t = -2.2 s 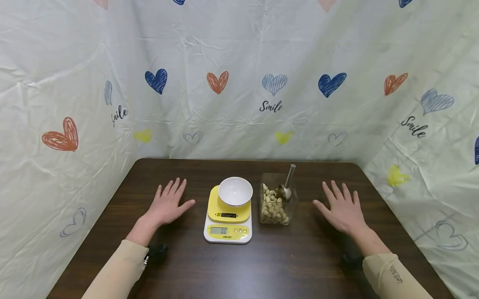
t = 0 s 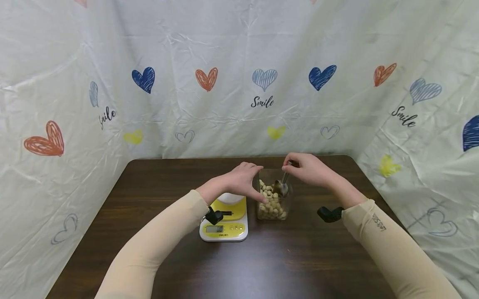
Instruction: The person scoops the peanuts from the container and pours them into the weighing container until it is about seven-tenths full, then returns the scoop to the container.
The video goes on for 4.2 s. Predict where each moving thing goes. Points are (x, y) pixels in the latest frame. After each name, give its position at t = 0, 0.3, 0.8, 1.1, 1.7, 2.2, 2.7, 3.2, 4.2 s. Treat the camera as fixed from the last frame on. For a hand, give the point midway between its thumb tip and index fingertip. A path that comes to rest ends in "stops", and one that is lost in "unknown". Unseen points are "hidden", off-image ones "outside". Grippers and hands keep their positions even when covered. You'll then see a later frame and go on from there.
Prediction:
metal scoop: (282, 184) (286, 183) (297, 183) (302, 186) stops
clear plastic container of peanuts: (273, 196) (277, 196) (287, 195) (292, 195) stops
left hand: (272, 183) (276, 183) (285, 183) (290, 182) stops
right hand: (289, 169) (296, 168) (314, 165) (315, 176) (313, 182) (315, 185) (316, 183) (315, 184) (318, 183)

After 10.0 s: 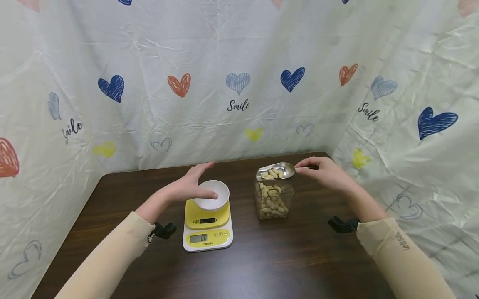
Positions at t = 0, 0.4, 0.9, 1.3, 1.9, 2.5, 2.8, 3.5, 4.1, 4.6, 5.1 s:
metal scoop: (281, 171) (263, 171) (240, 177) (234, 177) (247, 170) (283, 162) (287, 166) (285, 174) (280, 176) (276, 180) (275, 188)
scoopful of peanuts: (272, 174) (254, 175) (235, 180) (210, 199) (208, 203) (208, 203) hidden hidden hidden hidden hidden
left hand: (222, 179) (210, 194) (211, 196) (209, 197) (205, 188) (222, 176) (244, 179) (272, 181) stops
right hand: (303, 169) (284, 169) (259, 172) (252, 172) (267, 165) (305, 157) (308, 160) (303, 166) (295, 168) (288, 172) (286, 182)

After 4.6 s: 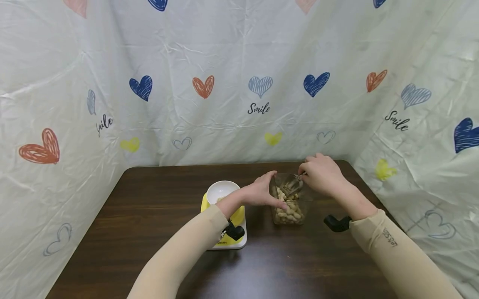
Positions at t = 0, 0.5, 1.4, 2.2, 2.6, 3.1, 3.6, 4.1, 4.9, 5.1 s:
metal scoop: (294, 185) (293, 192) (294, 192) (298, 186) (298, 185) (300, 184) (300, 186) (301, 185) (309, 182) (311, 183)
scoopful of peanuts: hidden hidden hidden (286, 192) (285, 191) (287, 191) (287, 191) (288, 190) (294, 186) (295, 186)
right hand: (308, 178) (305, 188) (308, 188) (315, 182) (316, 181) (319, 180) (319, 182) (320, 181) (330, 181) (332, 181)

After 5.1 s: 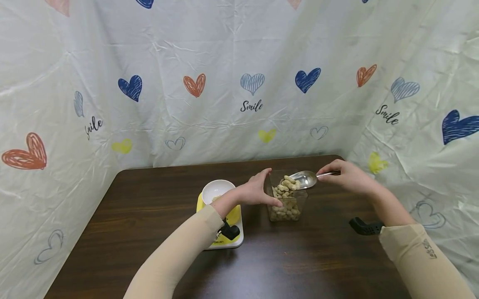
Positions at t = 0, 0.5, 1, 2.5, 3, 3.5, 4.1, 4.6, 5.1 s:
metal scoop: (305, 179) (306, 174) (293, 168) (242, 177) (244, 176) (264, 168) (297, 170) (294, 177) (291, 178)
scoopful of peanuts: (289, 183) (288, 178) (277, 171) (230, 185) (220, 198) (220, 198) hidden hidden hidden
left hand: (283, 185) (280, 179) (246, 169) (218, 195) (219, 195) (218, 187) (259, 181) (279, 184) (281, 185)
right hand: (325, 176) (326, 173) (314, 166) (262, 172) (265, 171) (285, 163) (318, 164) (314, 168) (308, 171)

